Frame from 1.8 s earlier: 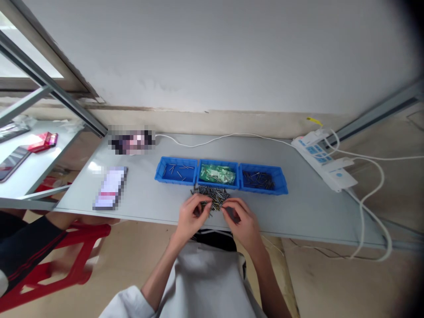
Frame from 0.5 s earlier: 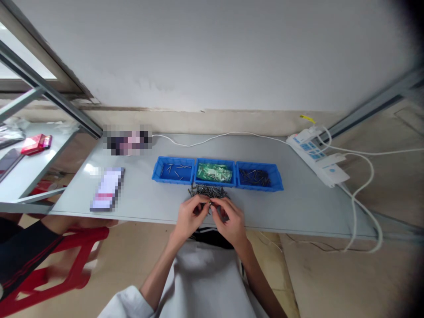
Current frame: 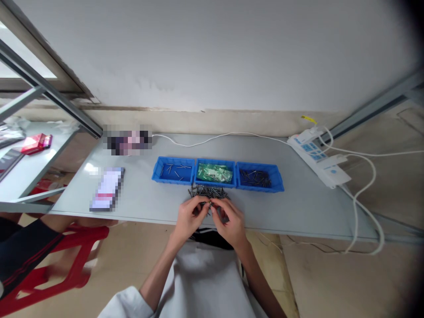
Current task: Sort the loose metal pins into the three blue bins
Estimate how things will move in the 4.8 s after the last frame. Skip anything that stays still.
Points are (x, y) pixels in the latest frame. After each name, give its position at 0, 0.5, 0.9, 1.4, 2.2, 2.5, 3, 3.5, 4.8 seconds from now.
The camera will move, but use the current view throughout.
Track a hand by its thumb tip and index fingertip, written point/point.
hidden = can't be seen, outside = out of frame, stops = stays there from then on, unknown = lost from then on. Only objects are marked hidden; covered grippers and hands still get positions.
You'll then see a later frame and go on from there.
left hand: (207, 204)/(209, 203) (205, 205)/(207, 205) (205, 205)/(208, 205) (206, 205)/(208, 204) (200, 198)/(202, 199) stops
right hand: (214, 208)/(210, 202) (211, 206)/(207, 201) (212, 205)/(208, 200) (213, 205)/(209, 201) (246, 185)/(243, 183) (223, 200)/(222, 196) (217, 203)/(218, 201) (216, 206)/(214, 207) (215, 207)/(214, 211)

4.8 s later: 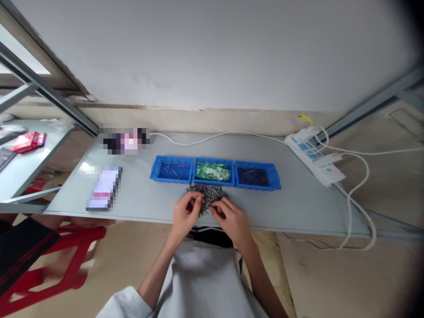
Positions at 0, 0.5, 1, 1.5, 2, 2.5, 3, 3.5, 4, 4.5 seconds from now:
small metal pin: hidden (210, 205) (211, 202) (204, 198) (205, 198) (206, 200) (207, 201) (254, 174) hidden hidden
left hand: (200, 196)/(203, 198) (200, 196)/(203, 198) (204, 201)/(208, 196) (201, 200)/(206, 199) (202, 200)/(205, 199) (203, 201)/(206, 200) (206, 204)/(210, 204) (202, 198)/(205, 198) (198, 196)/(202, 198) (197, 195)/(202, 198)
right hand: (213, 206)/(212, 210) (212, 206)/(211, 207) (214, 203)/(213, 206) (207, 200)/(205, 198) (208, 203)/(205, 196) (210, 203)/(205, 197) (208, 204)/(205, 203) (257, 176)/(256, 172) (210, 211)/(208, 210) (207, 213)/(206, 213)

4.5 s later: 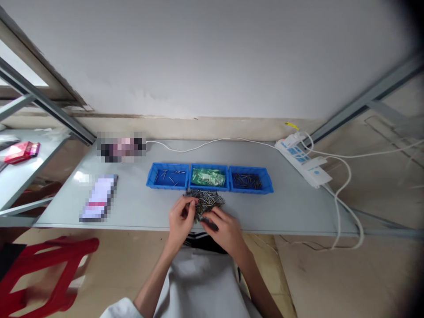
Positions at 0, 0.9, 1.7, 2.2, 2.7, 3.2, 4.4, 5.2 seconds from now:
small metal pin: hidden (209, 216) (204, 206) (204, 206) (204, 206) hidden hidden hidden
small metal pin: hidden hidden hidden hidden hidden hidden (216, 203) (205, 206)
left hand: (193, 201)/(199, 204) (195, 203)/(200, 205) (203, 208)/(207, 209) (202, 208)/(207, 207) (201, 208)/(206, 207) (194, 203)/(198, 197) (195, 201)/(199, 201) (202, 207)/(203, 207)
right hand: (203, 219)/(203, 219) (211, 216)/(208, 219) (208, 210)/(204, 204) (208, 210)/(203, 204) (207, 210)/(202, 205) (235, 184)/(234, 182) (218, 204)/(218, 206) (207, 208)/(205, 206)

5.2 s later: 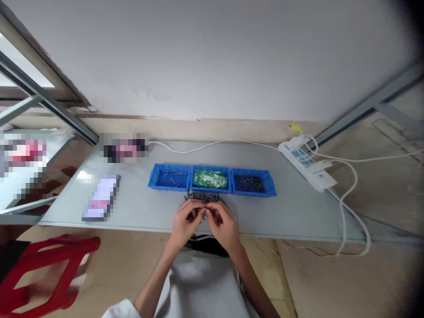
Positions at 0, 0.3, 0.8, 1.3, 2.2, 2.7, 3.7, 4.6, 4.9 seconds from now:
small metal pin: hidden hidden hidden hidden hidden hidden (206, 207) (254, 179) hidden
left hand: (203, 209)/(205, 209) (202, 209)/(204, 209) (202, 209)/(204, 210) (204, 209)/(205, 210) (195, 202)/(199, 205) (196, 202)/(199, 205) (202, 209)/(203, 208) (195, 202)/(197, 201) (194, 201)/(197, 201)
right hand: (209, 210)/(206, 208) (209, 210)/(206, 208) (209, 210)/(206, 207) (208, 209)/(205, 208) (225, 210)/(222, 210) (224, 211)/(222, 213) (210, 210)/(208, 210) (257, 181)/(257, 177) (243, 194)/(241, 191)

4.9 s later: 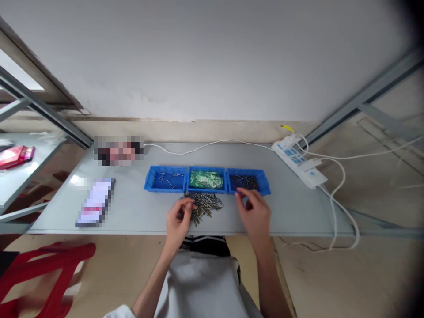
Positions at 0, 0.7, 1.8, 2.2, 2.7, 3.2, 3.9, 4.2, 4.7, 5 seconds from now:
small metal pin: hidden (216, 208) (204, 206) (202, 208) (202, 209) (202, 208) (201, 208) (202, 209) (245, 177) hidden
left hand: (190, 203)/(193, 202) (197, 208)/(199, 204) (200, 209)/(201, 210) (199, 210)/(201, 211) (199, 210)/(201, 211) (199, 210)/(201, 211) (199, 210)/(200, 210) (199, 210)/(201, 211) (195, 207)/(198, 206) (194, 206)/(198, 208)
right hand: (239, 193)/(237, 191) (219, 210)/(217, 211) (209, 212)/(203, 208) (205, 212)/(201, 207) (205, 212)/(201, 208) (205, 212)/(201, 208) (205, 212)/(201, 208) (206, 212)/(202, 210) (248, 178)/(247, 176) (223, 206)/(220, 207)

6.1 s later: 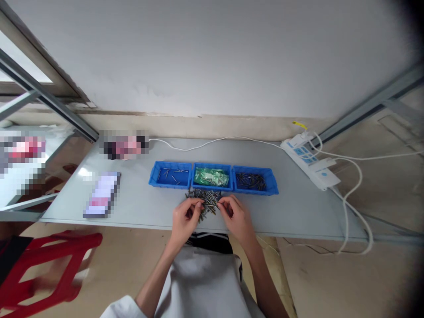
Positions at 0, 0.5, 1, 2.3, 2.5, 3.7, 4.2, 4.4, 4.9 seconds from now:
small metal pin: (217, 203) (206, 204) (206, 205) (205, 205) (204, 205) hidden hidden hidden hidden
left hand: (199, 202)/(203, 204) (203, 207)/(205, 206) (203, 207)/(205, 208) (202, 207)/(203, 208) (203, 206)/(202, 209) (179, 198)/(181, 201) stops
right hand: (221, 203)/(220, 205) (209, 206)/(206, 207) (210, 209)/(206, 207) (210, 210)/(206, 208) (211, 210)/(206, 207) (203, 218)/(202, 219) (202, 218)/(200, 218) (198, 215)/(197, 217) (197, 212)/(197, 216)

